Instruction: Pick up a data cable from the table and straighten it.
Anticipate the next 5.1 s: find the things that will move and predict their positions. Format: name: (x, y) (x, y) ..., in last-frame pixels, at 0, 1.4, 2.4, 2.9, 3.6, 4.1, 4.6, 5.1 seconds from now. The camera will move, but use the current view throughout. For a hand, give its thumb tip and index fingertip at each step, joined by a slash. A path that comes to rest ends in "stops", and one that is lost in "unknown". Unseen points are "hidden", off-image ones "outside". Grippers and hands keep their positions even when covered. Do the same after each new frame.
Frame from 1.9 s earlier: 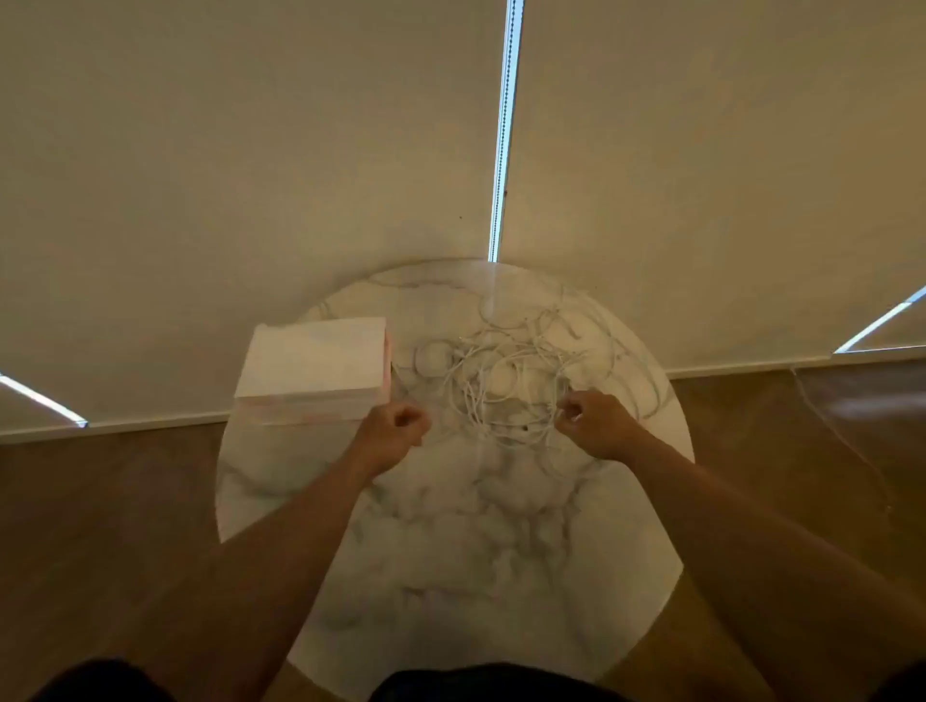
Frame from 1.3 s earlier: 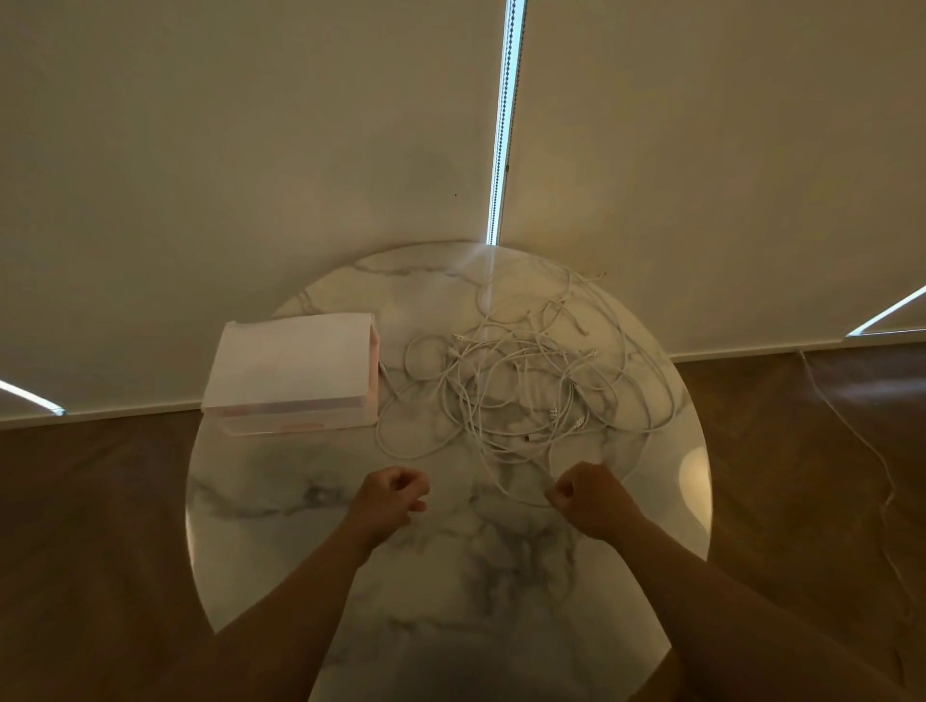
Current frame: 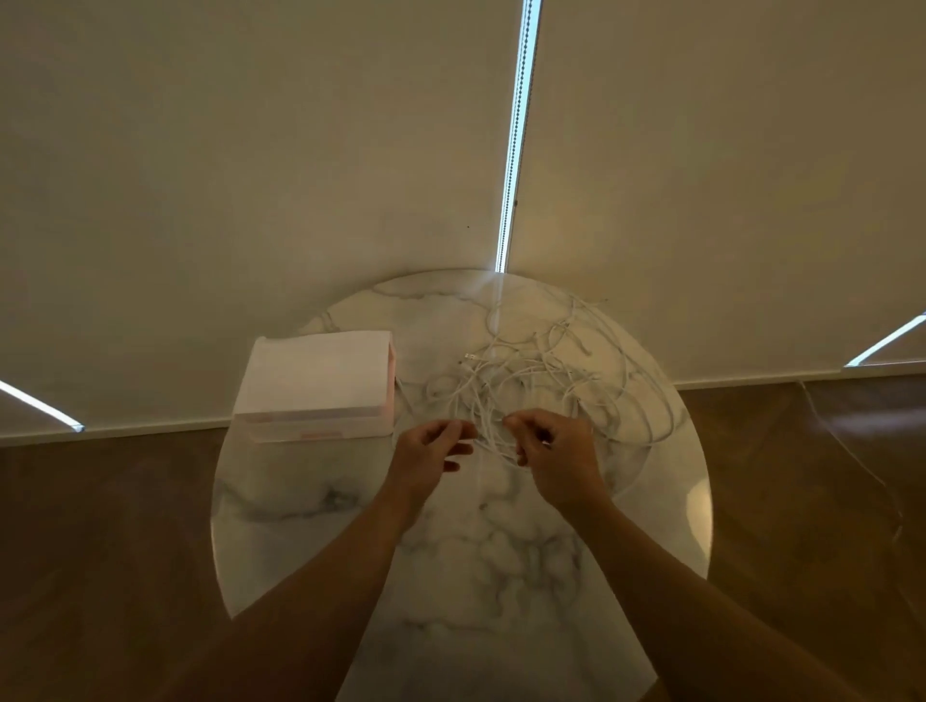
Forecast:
white data cable: (501, 450) (528, 475) (572, 472) (567, 503) (578, 541) (578, 563) (580, 567) (487, 514)
left hand: (457, 424)/(473, 429) (373, 434)/(387, 438) (341, 438)/(350, 437) (349, 435)/(365, 437) (350, 431)/(367, 435) (362, 429)/(382, 435) (367, 428)/(388, 437) (462, 454)/(479, 474)
right hand: (510, 420)/(502, 423) (552, 465)/(558, 473) (567, 454)/(545, 435) (560, 439)/(538, 435) (573, 445)/(553, 445) (553, 448)/(535, 461) (565, 510)/(560, 514) (487, 431)/(488, 433)

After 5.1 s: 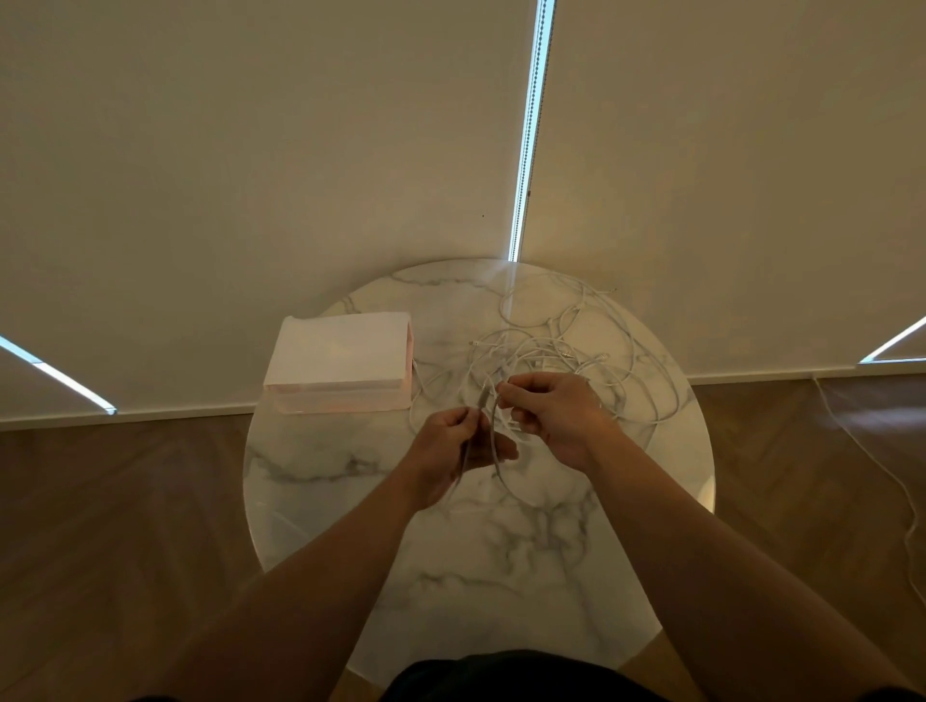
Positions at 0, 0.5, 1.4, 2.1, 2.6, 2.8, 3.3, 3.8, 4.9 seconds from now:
white data cable: (499, 466) (529, 389) (533, 412) (473, 441) (499, 454) (435, 561) (460, 657) (441, 646) (436, 601)
left hand: (477, 413)/(493, 430) (442, 410)/(446, 431) (379, 407)/(383, 420) (429, 404)/(433, 425) (406, 396)/(418, 416) (399, 390)/(414, 408) (387, 378)/(406, 394) (385, 399)/(407, 410) (404, 424)/(416, 448)
right hand: (500, 391)/(501, 393) (557, 341)/(555, 358) (590, 390)/(578, 404) (478, 463)/(475, 460) (557, 477)/(560, 481) (552, 530)/(557, 529) (523, 486)/(519, 483) (540, 494)/(543, 492) (507, 453)/(518, 467)

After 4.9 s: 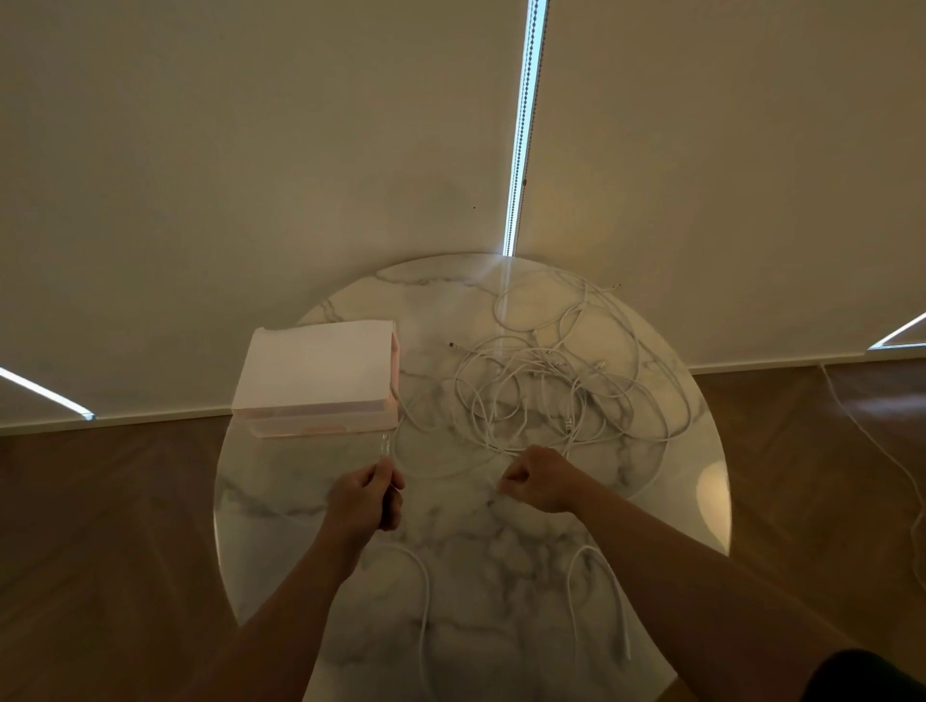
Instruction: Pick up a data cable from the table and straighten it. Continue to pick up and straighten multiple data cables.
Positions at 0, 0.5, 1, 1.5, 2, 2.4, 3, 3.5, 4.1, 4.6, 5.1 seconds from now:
white data cable: (424, 673) (423, 670) (421, 661) (420, 658) (415, 651) (415, 648) (414, 655) (414, 687) outside outside (419, 698)
white data cable: hidden hidden hidden hidden hidden (492, 412) (493, 423) (503, 421) (506, 438) (506, 440) (489, 484)
left hand: (385, 460)/(400, 489) (391, 459)/(406, 485) (389, 458)/(405, 484) (391, 459)/(409, 485) (383, 455)/(401, 482) (385, 455)/(404, 476) (377, 427)/(407, 434) (405, 430)/(437, 435) (411, 434)/(440, 441) (418, 424)/(442, 439) (351, 402)/(369, 413)
right hand: (503, 485)/(516, 503) (514, 447)/(513, 442) (515, 420)/(519, 438) (493, 443)/(487, 434) (452, 464)/(437, 436) (459, 440)/(449, 439) (457, 344)/(453, 353) (439, 463)/(435, 476) (437, 483)/(429, 499) (436, 477)/(442, 510) (510, 510)/(497, 504)

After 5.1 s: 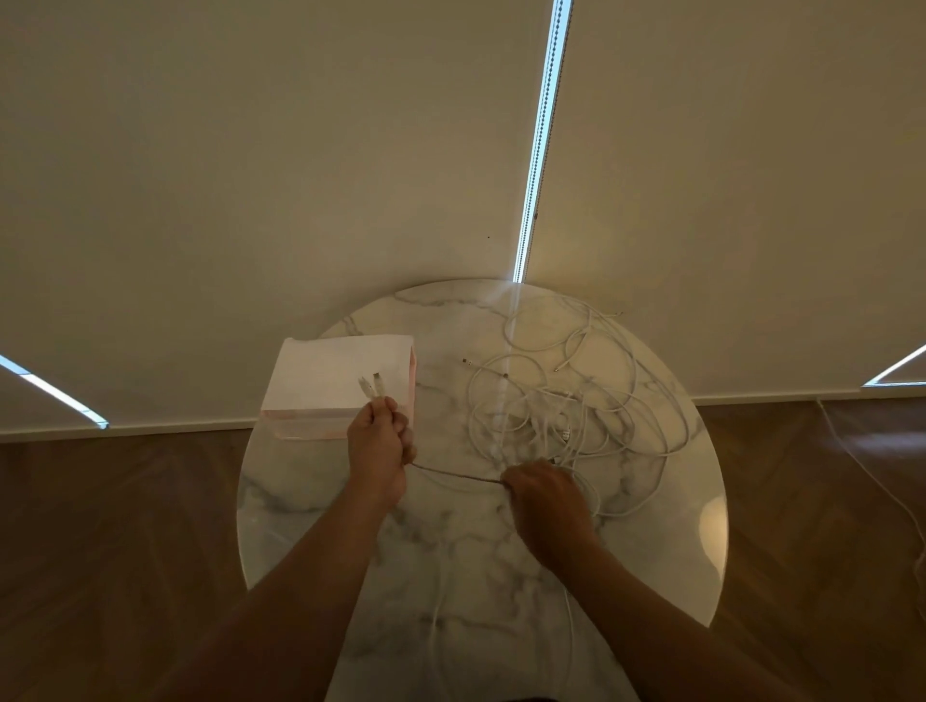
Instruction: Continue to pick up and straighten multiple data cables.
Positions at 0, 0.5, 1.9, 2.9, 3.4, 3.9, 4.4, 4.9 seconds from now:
white data cable: (435, 673) (419, 671) (433, 666) (432, 669) (432, 667) (435, 697) outside outside
white data cable: (502, 481) (518, 478) (497, 441) (523, 422) (544, 470) (543, 536) (552, 537) (566, 586)
left hand: (380, 401)/(397, 409) (364, 403)/(382, 417) (457, 393)/(471, 413) (406, 431)/(406, 445) (410, 426)/(414, 445) (417, 429)/(422, 449) (457, 459)/(454, 485) (434, 450)/(442, 473)
right hand: (520, 509)/(509, 502) (558, 439)/(560, 439) (486, 383)/(489, 378) (592, 352)/(575, 347) (577, 377)/(565, 354) (566, 423)/(561, 427) (606, 532)/(611, 520) (509, 559)/(510, 575)

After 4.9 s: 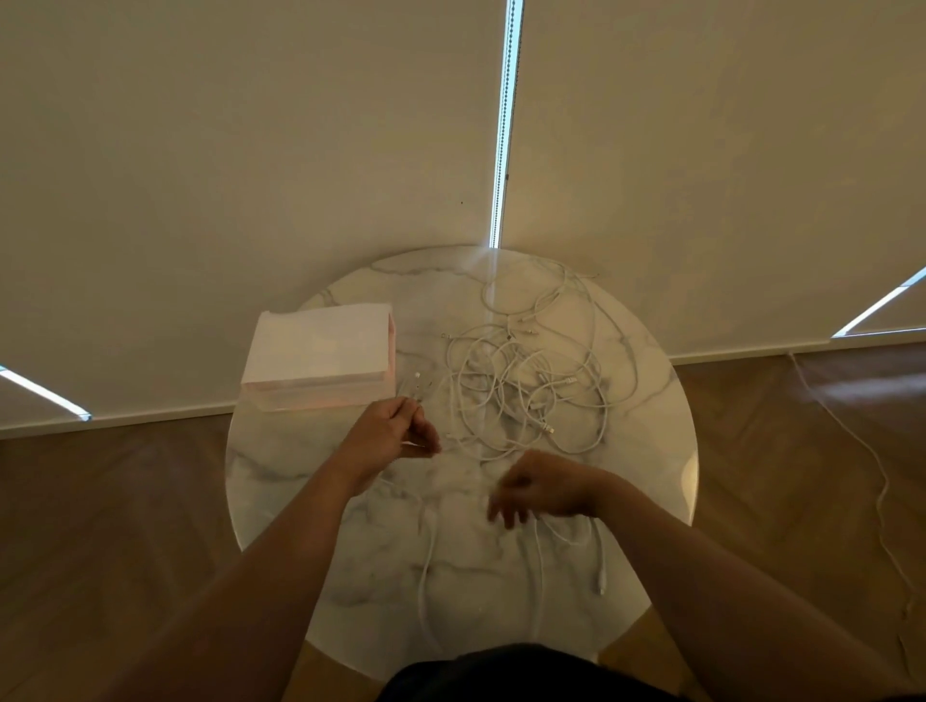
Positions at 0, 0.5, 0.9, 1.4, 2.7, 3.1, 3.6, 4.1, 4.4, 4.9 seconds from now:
white data cable: (434, 644) (425, 653) (425, 652) (421, 649) (423, 648) (424, 636) (422, 625) (419, 610) (418, 605) (420, 585)
white data cable: (543, 521) (521, 637) (524, 640) (521, 628) (539, 634) (537, 633) (538, 626) (538, 616) (541, 612) (516, 590)
left hand: (413, 405)/(421, 426) (398, 392)/(406, 414) (391, 397)/(399, 420) (403, 390)/(411, 414) (397, 389)/(409, 412) (429, 401)/(437, 426) (443, 416)/(453, 443) (444, 407)/(456, 429) (442, 417)/(458, 429) (423, 434)/(432, 448)
right hand: (488, 501)/(491, 517) (555, 501)/(549, 491) (560, 489)/(547, 478) (596, 487)/(579, 484) (566, 545)/(553, 524) (456, 388)/(464, 413) (438, 396)/(440, 405) (442, 387)/(441, 396) (445, 394)/(442, 406) (539, 427)/(540, 422)

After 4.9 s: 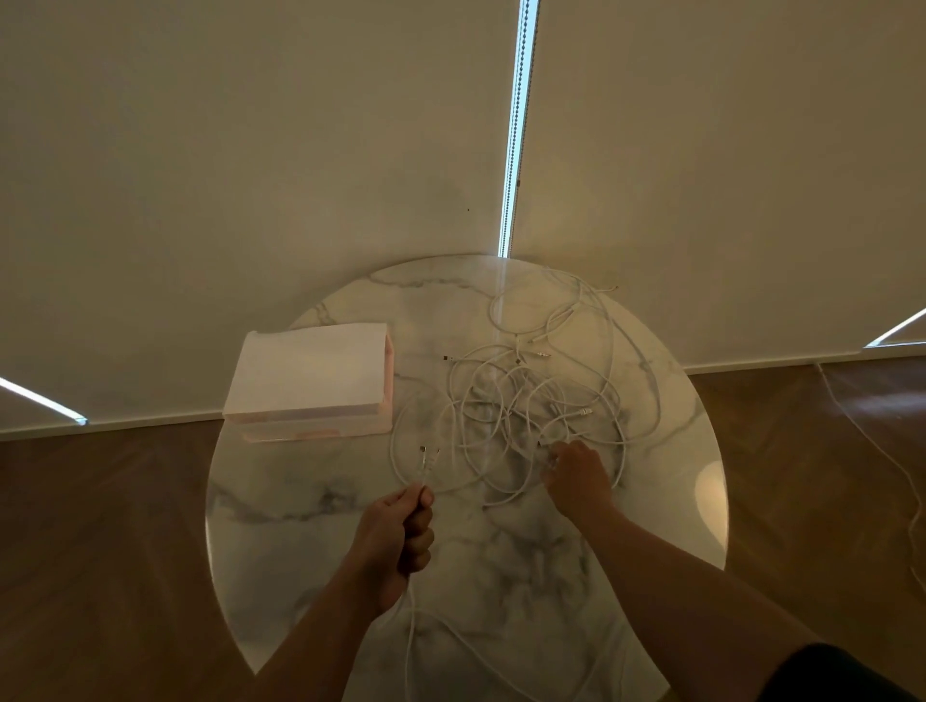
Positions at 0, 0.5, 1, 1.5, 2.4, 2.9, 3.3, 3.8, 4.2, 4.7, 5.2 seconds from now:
white data cable: (408, 680) (405, 682) (401, 686) outside outside outside outside (404, 700) outside stops
white data cable: (521, 690) (521, 695) (514, 699) outside outside outside outside outside outside stops
white data cable: (535, 423) (521, 428) (520, 443) (501, 435) (530, 463) (527, 489) (524, 500) (541, 507) (540, 543) (546, 546) (551, 546)
left hand: (417, 488)/(427, 508) (413, 469)/(426, 488) (416, 453)/(432, 471) (417, 449)/(439, 464) (441, 455)/(469, 476) (418, 450)/(443, 459) (418, 445)/(445, 444) (425, 449)/(449, 440) (440, 458)/(458, 466) (451, 469)/(472, 481) (447, 455)/(472, 477)
right hand: (549, 468)/(550, 461) (513, 401)/(503, 388) (493, 380)/(500, 389) (499, 444)/(489, 468) (453, 473)/(448, 487) (473, 510)/(489, 541) (477, 517)/(469, 551) (469, 528)/(463, 565) (505, 448)/(501, 460) (461, 439)/(460, 440) (454, 428)/(467, 434)

